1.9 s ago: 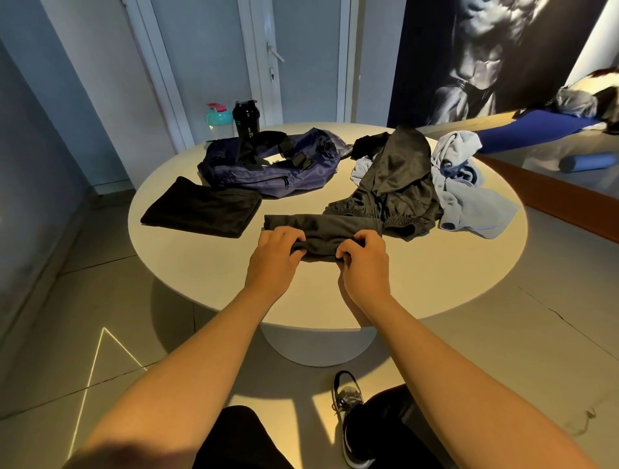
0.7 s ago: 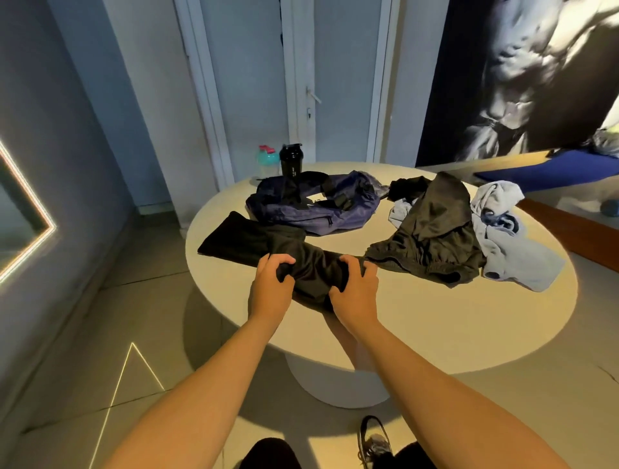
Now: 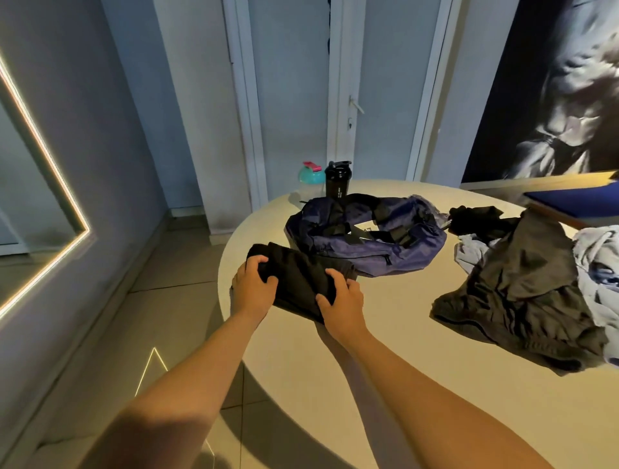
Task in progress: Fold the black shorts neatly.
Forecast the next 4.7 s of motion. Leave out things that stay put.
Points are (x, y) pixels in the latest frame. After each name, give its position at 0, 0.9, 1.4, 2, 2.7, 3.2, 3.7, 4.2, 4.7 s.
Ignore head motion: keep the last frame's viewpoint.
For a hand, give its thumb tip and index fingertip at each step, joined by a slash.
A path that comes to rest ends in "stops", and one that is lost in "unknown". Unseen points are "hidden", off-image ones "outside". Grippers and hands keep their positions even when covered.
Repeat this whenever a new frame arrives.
black shorts: (298, 280) (309, 304) (329, 326) (333, 267) (323, 249) (312, 284) (316, 281) (317, 283) (313, 285)
left hand: (272, 277)/(269, 258) (272, 282)/(273, 262) (324, 282)/(295, 259) (311, 286)/(292, 261) (297, 250)/(283, 226) (281, 282)/(268, 283) (295, 253)/(285, 249) (291, 270)/(281, 260) (282, 275)/(263, 263)
right hand: (321, 295)/(328, 270) (340, 304)/(346, 293) (350, 327)/(345, 283) (334, 278)/(357, 256) (333, 283)/(338, 257) (310, 313)/(322, 276) (319, 300)/(325, 276) (308, 316)/(315, 281) (346, 300)/(348, 279)

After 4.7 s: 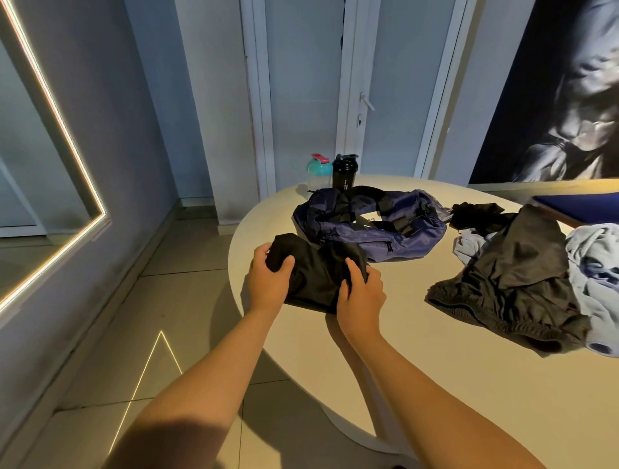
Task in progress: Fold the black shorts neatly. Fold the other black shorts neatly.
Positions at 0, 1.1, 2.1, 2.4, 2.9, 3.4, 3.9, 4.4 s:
black shorts: (316, 266) (300, 262) stops
black shorts with white stripes: (517, 282) (517, 282) (517, 282) (517, 282) (518, 287) (514, 296) (503, 289) (487, 281)
left hand: (289, 254)/(272, 244) (316, 283)/(310, 275) (388, 308)/(393, 296) (455, 322)/(454, 306) (473, 333)/(473, 313) (485, 353)/(471, 341) (460, 335)/(471, 318) (532, 312)/(513, 273)
right hand: (346, 280)/(350, 261) (335, 283)/(341, 270) (417, 308)/(407, 295) (503, 340)/(493, 324) (519, 356)/(517, 336) (527, 369)/(515, 348) (517, 354)/(508, 335) (574, 320)/(582, 305)

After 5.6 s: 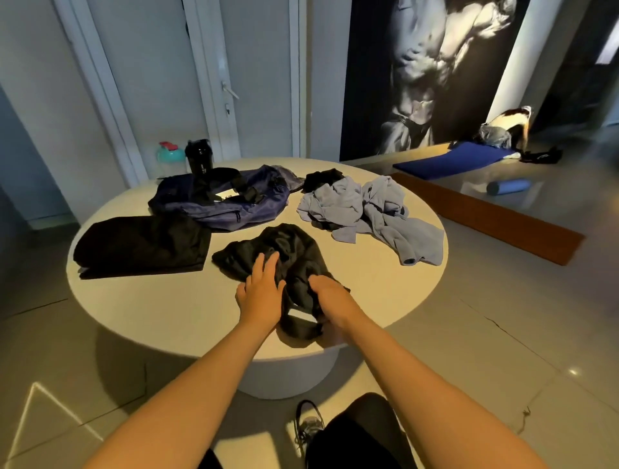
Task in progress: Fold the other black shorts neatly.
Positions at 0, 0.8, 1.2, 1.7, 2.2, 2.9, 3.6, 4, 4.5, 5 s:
black shorts with white stripes: (288, 268) (301, 319) (297, 335) (285, 347) (287, 333) (284, 340) (267, 326) (267, 343) (271, 333) (285, 326)
left hand: (281, 280)/(276, 256) (280, 304)/(287, 303) (276, 308)/(273, 271) (233, 293)/(233, 270) (268, 289)/(256, 268) (234, 292)/(240, 280) (209, 243)/(212, 231) (209, 258)/(225, 243) (254, 267)/(264, 265) (290, 254)/(281, 243)
right hand: (311, 280)/(304, 289) (304, 287)/(314, 274) (332, 297)/(340, 274) (323, 294)/(325, 274) (293, 290)/(304, 272) (306, 294)/(305, 272) (274, 262)/(279, 227) (285, 278)/(293, 271) (304, 273)/(298, 266) (315, 259)/(310, 250)

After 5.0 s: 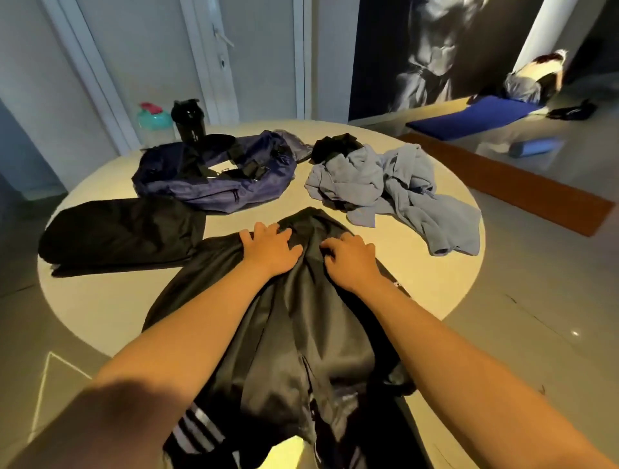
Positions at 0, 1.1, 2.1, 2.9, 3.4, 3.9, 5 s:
black shorts with white stripes: (295, 329) (295, 344) (289, 327) (283, 348) (282, 355) (271, 362) (279, 359)
left hand: (299, 245)/(288, 230) (314, 304)/(313, 288) (220, 245)/(234, 232) (227, 284)/(229, 268) (227, 279)/(231, 270) (213, 280)/(219, 271) (204, 284)/(227, 271)
right hand: (329, 252)/(323, 240) (327, 308)/(324, 288) (280, 271)/(285, 247) (269, 284)/(279, 268) (269, 283)/(276, 279) (252, 301)/(262, 289) (345, 278)/(332, 265)

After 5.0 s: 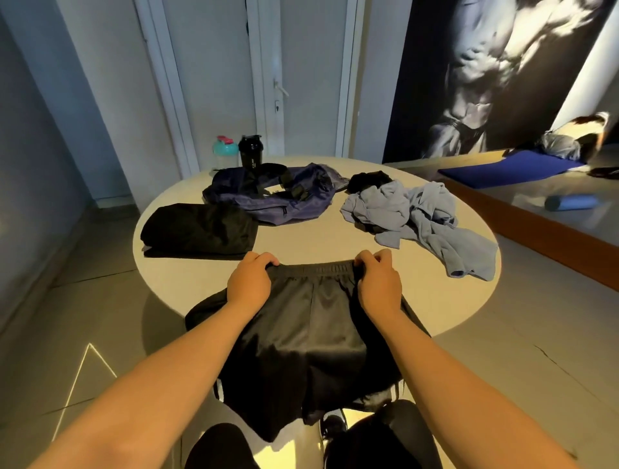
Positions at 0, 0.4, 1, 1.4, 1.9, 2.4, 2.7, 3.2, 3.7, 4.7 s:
black shorts with white stripes: (309, 338) (315, 334) (311, 337) (301, 344) (291, 342) (265, 346) (273, 344) (314, 340) (314, 312) (323, 299)
left hand: (257, 270)/(276, 263) (268, 263)/(285, 264) (293, 252)/(306, 245) (314, 257)/(306, 234) (263, 247)/(274, 242) (258, 245)/(274, 243) (275, 240)/(288, 240) (308, 242)/(319, 237) (311, 223)/(313, 217) (302, 270)/(307, 262)
right hand: (371, 279)/(360, 268) (359, 267)/(368, 271) (350, 256)/(342, 244) (320, 249)/(313, 230) (307, 278)/(303, 252) (301, 251)/(297, 248) (297, 264)/(298, 254) (341, 250)/(330, 237) (341, 237)/(335, 230) (339, 266)/(351, 253)

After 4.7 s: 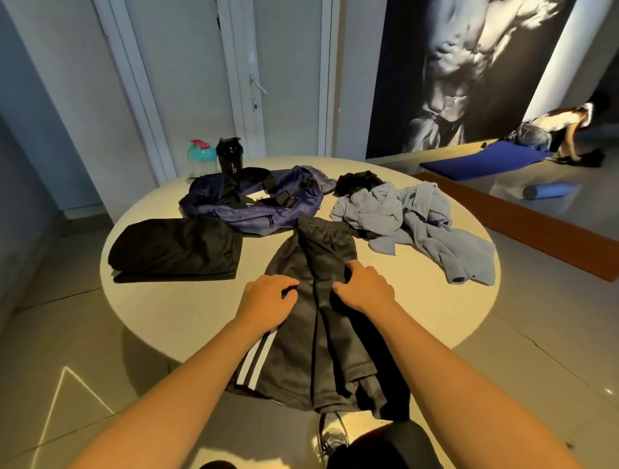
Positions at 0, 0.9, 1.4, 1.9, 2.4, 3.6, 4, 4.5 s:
black shorts with white stripes: (319, 319) (311, 330) (309, 327) (301, 334) (312, 334) (311, 323) (314, 260) (315, 259)
left hand: (294, 289)/(299, 279) (273, 301)/(281, 286) (261, 307)/(278, 294) (241, 327)/(254, 313) (225, 327)/(239, 312) (305, 231)/(290, 230) (306, 175)/(302, 169) (299, 253)/(304, 239)
right hand: (334, 282)/(346, 265) (296, 312)/(307, 340) (307, 328)/(321, 301) (296, 342)/(301, 317) (311, 345)/(328, 315) (325, 238)/(330, 230) (326, 188)/(320, 169) (328, 250)/(317, 237)

